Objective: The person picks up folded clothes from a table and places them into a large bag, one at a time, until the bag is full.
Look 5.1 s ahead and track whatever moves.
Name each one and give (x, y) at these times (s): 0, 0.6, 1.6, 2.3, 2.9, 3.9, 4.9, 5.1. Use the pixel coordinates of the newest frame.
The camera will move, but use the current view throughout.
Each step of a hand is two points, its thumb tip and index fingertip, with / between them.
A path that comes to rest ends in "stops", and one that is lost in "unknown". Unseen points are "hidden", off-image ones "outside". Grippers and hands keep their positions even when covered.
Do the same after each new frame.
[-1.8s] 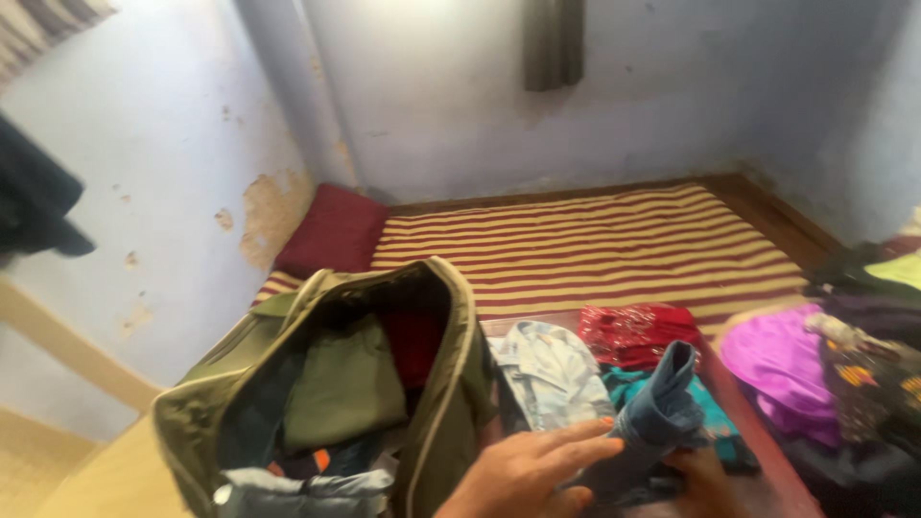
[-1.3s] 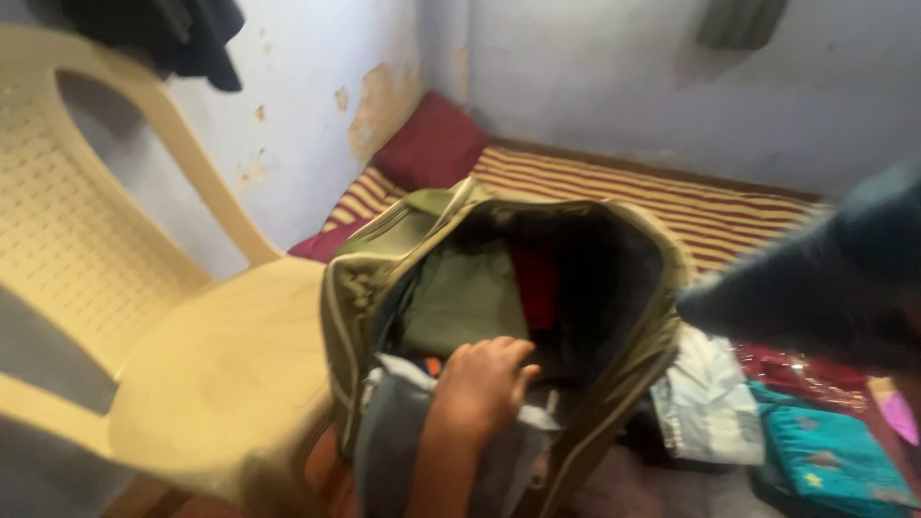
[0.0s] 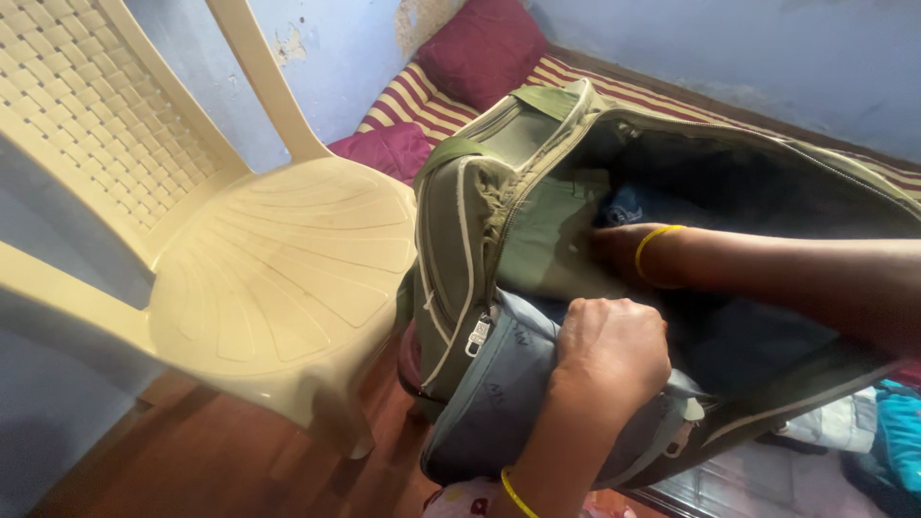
folded blue denim jeans: (640, 213) (651, 233) (660, 210) (663, 252) (634, 241) (642, 247) stops
light blue patterned shirt: (838, 422) (838, 422) (838, 422) (838, 422) (838, 422) (838, 422) outside outside
olive green duffel bag: (640, 288) (637, 293) (640, 284) (633, 283) (635, 288) (603, 281) stops
left hand: (653, 335)/(643, 349) (655, 334)/(641, 350) (660, 330)/(641, 349) (652, 331)/(635, 348) (655, 321)/(629, 339) outside (765, 441)/(791, 407) (766, 449)/(793, 414)
right hand: (634, 280)/(612, 266) (692, 209)/(660, 205) (681, 187)/(639, 167) (666, 208)/(649, 203) (684, 286)/(662, 293) outside (790, 429)/(820, 382) (785, 421)/(804, 373)

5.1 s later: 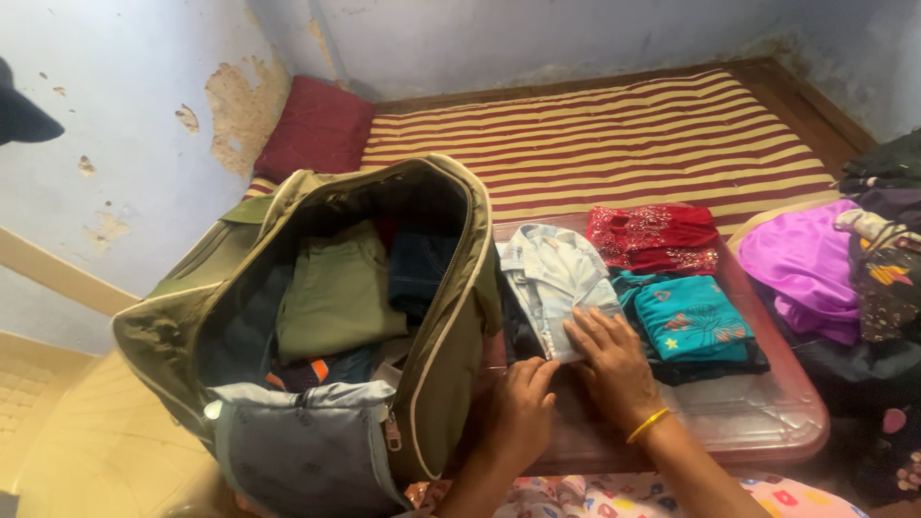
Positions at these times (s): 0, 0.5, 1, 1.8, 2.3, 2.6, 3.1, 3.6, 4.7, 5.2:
light blue patterned shirt: (563, 288) (568, 287) (549, 346) (584, 353) (670, 373) (539, 340) (295, 313) (331, 357) (408, 368) (366, 369)
olive green duffel bag: (319, 328) (319, 328) (319, 328) (319, 328) (319, 328) (319, 328) (319, 328) (340, 355) (362, 332) (365, 331)
left hand: (553, 399)/(555, 362) (559, 376)/(566, 361) (541, 368)/(571, 359) (551, 373)/(578, 359) (534, 378)/(584, 356) (439, 356)/(453, 301) (268, 338)/(242, 304) (289, 355)/(236, 310) (316, 375)/(309, 401) (317, 373)/(314, 392)
right hand: (578, 364)/(566, 321) (622, 332)/(613, 307) (552, 450)/(560, 439) (625, 406)/(623, 388) (695, 447)/(694, 406) (687, 428)/(701, 351) (389, 262)/(371, 213) (435, 353)/(412, 338) (354, 383)/(339, 372) (420, 399)/(420, 392)

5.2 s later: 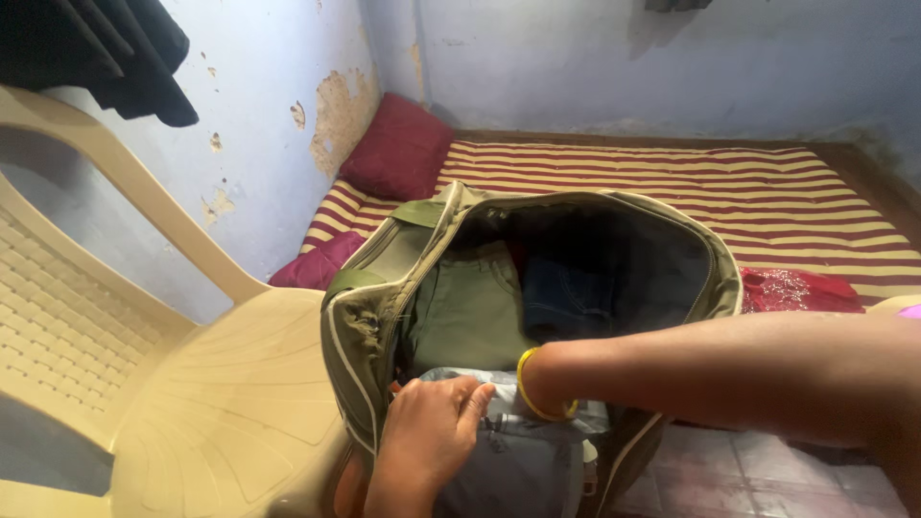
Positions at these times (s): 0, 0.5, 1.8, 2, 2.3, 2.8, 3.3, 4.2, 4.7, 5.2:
light blue patterned shirt: (497, 386) (535, 400) (523, 395) stops
folded navy garment with metal button: (697, 351) (697, 351) (697, 351) (697, 351) (697, 351) (697, 351) (697, 351) (800, 463) outside (724, 376)
left hand: (490, 383)/(475, 403) (470, 349)/(468, 334) (701, 434)/(696, 390) (692, 430)/(684, 392) (688, 437)/(687, 401) (686, 444)/(677, 391) (691, 445)/(684, 391) (725, 422)/(741, 401) outside (497, 324)/(481, 291)
right hand: (549, 427)/(541, 420) (499, 388)/(490, 378) (760, 398)/(755, 369) (734, 387)/(729, 354) (686, 366)/(679, 335) (692, 399)/(676, 337) (690, 379)/(679, 347) (852, 479)/(862, 443) outside unknown

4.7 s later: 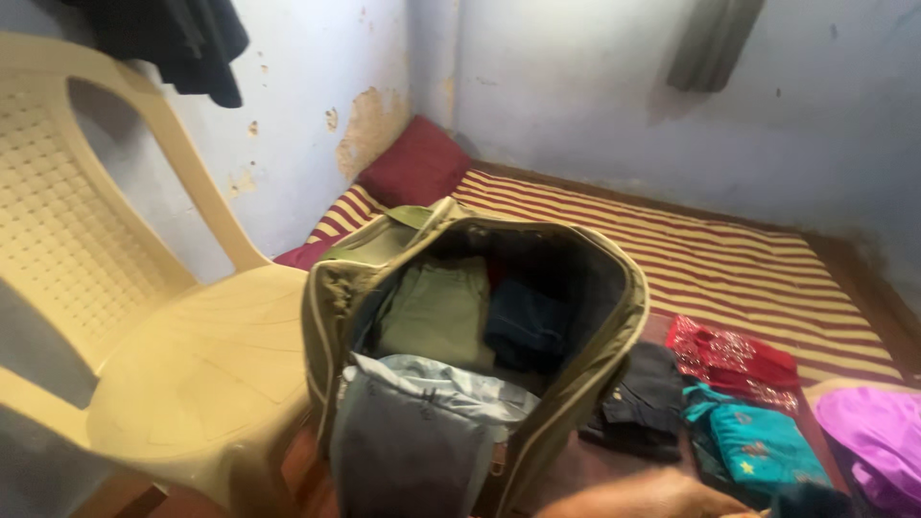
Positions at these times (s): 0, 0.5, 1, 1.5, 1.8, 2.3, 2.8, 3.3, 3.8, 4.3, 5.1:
folded navy garment with metal button: (813, 504) (655, 400) (543, 326) (562, 382) (557, 393) (536, 383) (532, 363) stops
folded charcoal trousers: (639, 396) (639, 396) (639, 396) (639, 396) (639, 396) (639, 396) (639, 396) (639, 396) (639, 396) (730, 377) (788, 431)
olive green duffel bag: (468, 357) (468, 357) (468, 357) (479, 343) (481, 344) (481, 345) (476, 337) stops
left hand: outside/(769, 511) (457, 308)/(453, 282) (485, 313)/(457, 264) (497, 347)/(484, 321) (495, 349)/(483, 333) (500, 353)/(489, 339) (610, 416)/(624, 356) (669, 486)/(696, 455) (621, 449)/(632, 407) (640, 441)/(638, 440) (458, 311)/(468, 312)

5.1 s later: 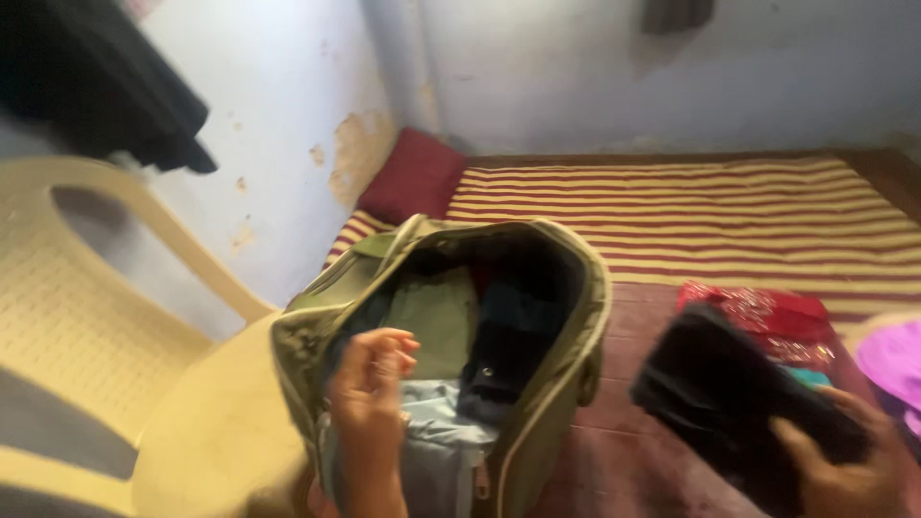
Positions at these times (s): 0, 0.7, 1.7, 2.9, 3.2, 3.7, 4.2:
folded charcoal trousers: (741, 410) (461, 323) (444, 380) (447, 389) (454, 413) (449, 402) (409, 405)
olive green duffel bag: (443, 367) (443, 367) (443, 367) (464, 368) (463, 369) (468, 371) (442, 372)
left hand: (400, 345)/(413, 342) (377, 335)/(392, 306) (223, 386)/(230, 364) (327, 356)/(276, 331) (328, 357)/(275, 331) (329, 356)/(277, 330) (311, 354)/(255, 330)
right hand: (771, 424)/(813, 400) (516, 287)/(531, 239) (468, 373)/(459, 356) (442, 388)/(428, 359) (444, 416)/(427, 392) (512, 420)/(508, 409) (627, 311)/(599, 287)

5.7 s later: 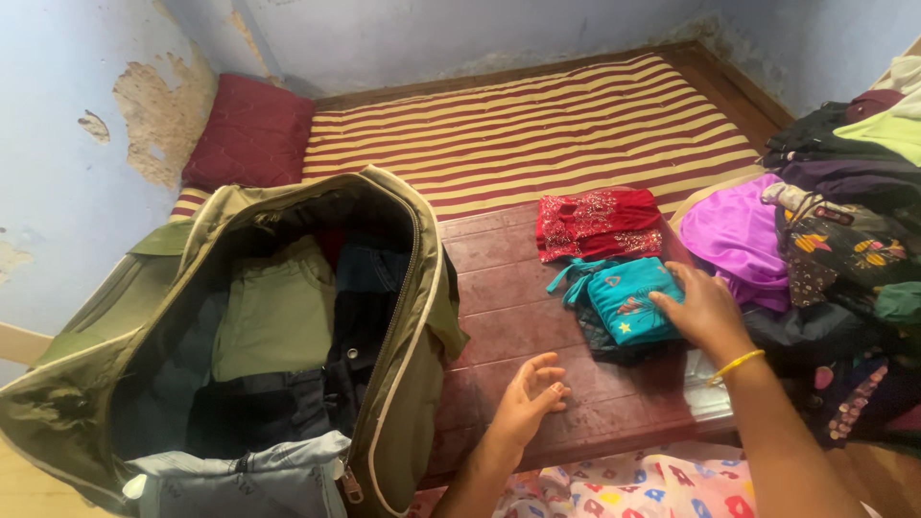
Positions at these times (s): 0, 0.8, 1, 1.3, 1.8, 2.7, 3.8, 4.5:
folded teal printed garment: (630, 298) (636, 300) (638, 299) (627, 297) (563, 372) (305, 265) (375, 255) (384, 245)
olive green duffel bag: (259, 345) (259, 345) (259, 345) (259, 345) (259, 345) (317, 353) (291, 353) (302, 349)
left hand: (558, 387)/(554, 359) (554, 382)/(552, 359) (554, 383)/(553, 360) (554, 378)/(552, 354) (561, 413)/(547, 352) (292, 374)/(284, 370) (301, 372)/(307, 383) (297, 372)/(298, 382)
right hand: (649, 299)/(668, 264) (647, 295)/(656, 292) (648, 295)/(658, 292) (637, 296)/(637, 277) (598, 354)/(577, 320) (346, 258)/(338, 224) (398, 265)/(390, 256) (402, 249)/(404, 239)

